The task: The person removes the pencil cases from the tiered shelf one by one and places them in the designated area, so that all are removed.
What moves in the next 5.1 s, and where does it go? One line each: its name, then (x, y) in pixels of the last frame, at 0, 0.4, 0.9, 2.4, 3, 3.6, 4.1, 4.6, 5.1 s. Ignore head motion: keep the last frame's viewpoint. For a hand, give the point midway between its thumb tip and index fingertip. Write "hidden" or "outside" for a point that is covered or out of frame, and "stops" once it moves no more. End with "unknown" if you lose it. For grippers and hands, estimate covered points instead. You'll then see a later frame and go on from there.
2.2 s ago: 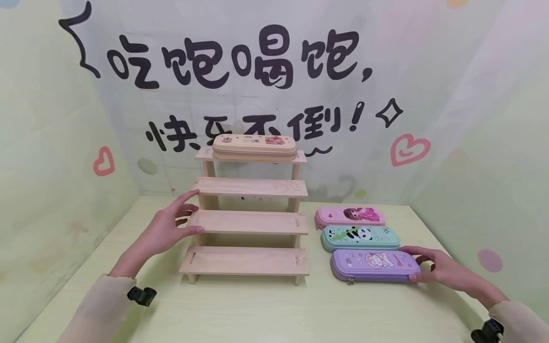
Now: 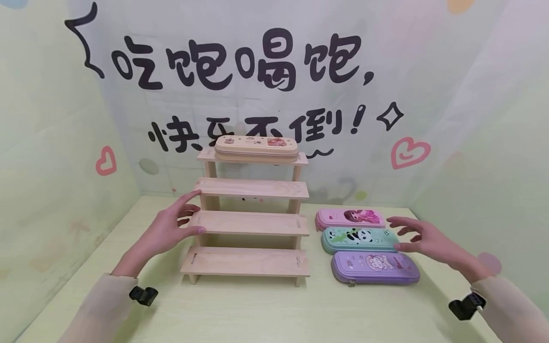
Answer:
cream pencil case with cartoon prints: (256, 147) (256, 147) (256, 147) (256, 146) (259, 147) (260, 147) (264, 149) (267, 152) (279, 167)
right hand: (393, 234) (364, 216) (339, 195) (288, 146) (290, 147) (288, 148) (292, 151) (298, 154) (312, 169)

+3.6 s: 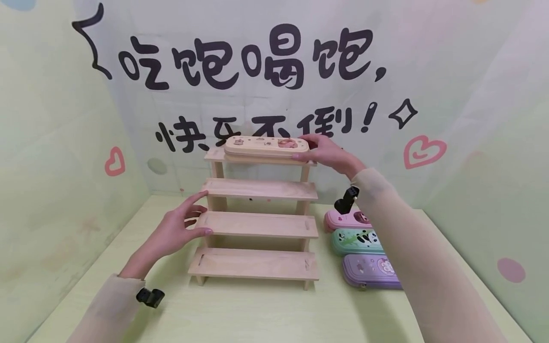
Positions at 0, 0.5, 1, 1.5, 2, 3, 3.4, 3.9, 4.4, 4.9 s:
cream pencil case with cartoon prints: (267, 147) (271, 149) (274, 153) (286, 168) (302, 186) (341, 225) (360, 243) (384, 266) (406, 293) (408, 308)
right hand: (296, 148) (300, 151) (306, 154) (320, 169) (336, 188) (377, 229) (399, 246) (424, 268) (449, 294) (449, 306)

